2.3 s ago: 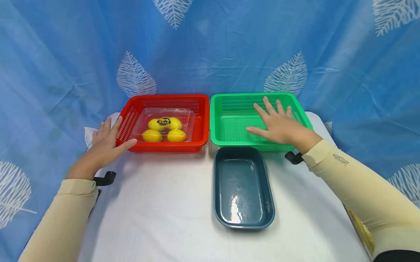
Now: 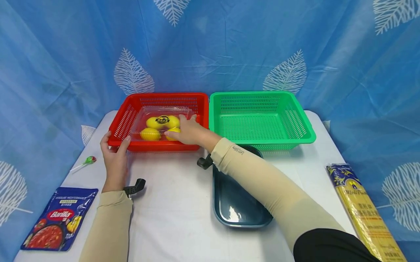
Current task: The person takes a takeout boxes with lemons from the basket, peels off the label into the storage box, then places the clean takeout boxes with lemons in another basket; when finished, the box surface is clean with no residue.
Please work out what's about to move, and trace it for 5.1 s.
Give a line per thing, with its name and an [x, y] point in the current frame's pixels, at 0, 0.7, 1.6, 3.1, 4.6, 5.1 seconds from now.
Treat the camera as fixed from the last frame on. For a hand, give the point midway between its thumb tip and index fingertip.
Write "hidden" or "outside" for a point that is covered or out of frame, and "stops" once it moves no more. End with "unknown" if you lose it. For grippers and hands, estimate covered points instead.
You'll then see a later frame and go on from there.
clear takeout box with lemons: [161, 124] [161, 124] [161, 123] [159, 119] [159, 114] [154, 117]
black and gold label sticker: [162, 119] [162, 120] [162, 120] [160, 114] [162, 107] [159, 111]
right hand: [174, 125] [178, 117] [180, 118] [179, 113] [188, 109] [187, 112]

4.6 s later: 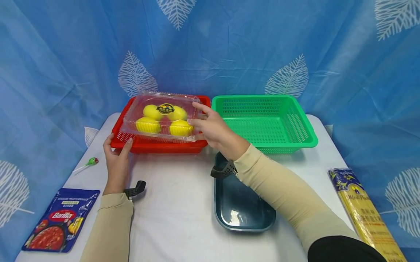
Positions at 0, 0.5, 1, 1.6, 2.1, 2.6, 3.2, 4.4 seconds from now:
clear takeout box with lemons: [162, 116] [157, 118] [156, 125] [157, 131] [157, 137] [155, 147] [154, 158] [165, 172]
black and gold label sticker: [165, 109] [162, 113] [160, 119] [162, 125] [161, 132] [158, 140] [157, 150] [165, 163]
right hand: [190, 111] [189, 114] [188, 120] [191, 126] [190, 133] [190, 141] [190, 150] [196, 163]

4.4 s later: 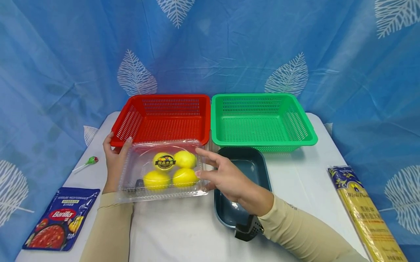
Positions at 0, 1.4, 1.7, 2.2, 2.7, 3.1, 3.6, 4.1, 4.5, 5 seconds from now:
clear takeout box with lemons: [165, 170] [167, 176] stops
black and gold label sticker: [165, 162] [170, 170] [170, 171] stops
left hand: [121, 136] [120, 136] [120, 137] [123, 140] [132, 152] [139, 171] stops
right hand: [196, 161] [199, 169] [197, 170] [195, 171] [194, 172] [194, 173] [193, 176] [194, 177] [198, 171] [197, 169]

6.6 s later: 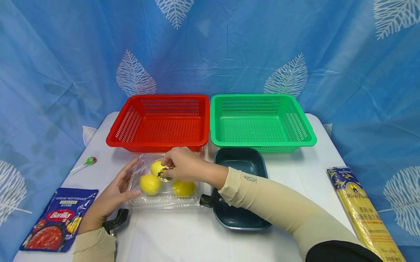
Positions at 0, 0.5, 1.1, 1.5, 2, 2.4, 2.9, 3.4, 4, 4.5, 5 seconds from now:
black and gold label sticker: [166, 175] [166, 174] [166, 174] [166, 175] [166, 179] [167, 175] [189, 172] [225, 175] [240, 192] [237, 188] [236, 188]
right hand: [164, 171] [167, 175] [167, 174] [165, 174] [165, 174] [172, 174] [196, 169] [230, 171] [243, 185] [241, 182] [235, 173]

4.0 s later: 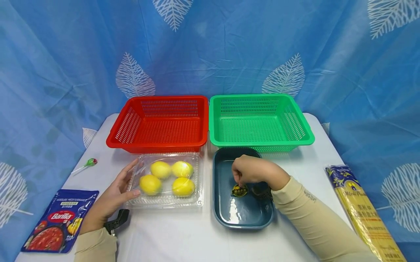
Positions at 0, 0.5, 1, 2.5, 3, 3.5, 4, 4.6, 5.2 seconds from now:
clear takeout box with lemons: [166, 180] [166, 180] [166, 180] [166, 180] [166, 180] [166, 180] [166, 181] [166, 182] [160, 187]
right hand: [242, 184] [240, 181] [234, 173] [280, 146] [288, 141] stops

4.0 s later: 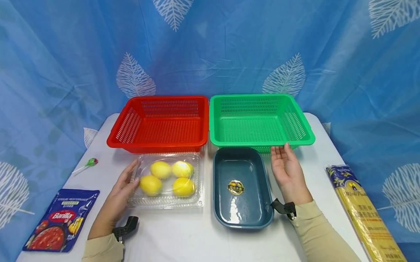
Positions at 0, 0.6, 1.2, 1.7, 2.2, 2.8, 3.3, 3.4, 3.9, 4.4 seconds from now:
clear takeout box with lemons: [167, 180] [167, 182] [160, 187] [159, 183] [193, 148] [236, 113] [250, 115] [254, 117] [256, 122] [254, 125]
left hand: [138, 170] [133, 171] [126, 175] [118, 169] [158, 132] [206, 99] [228, 98] [231, 99] [234, 105] [232, 112]

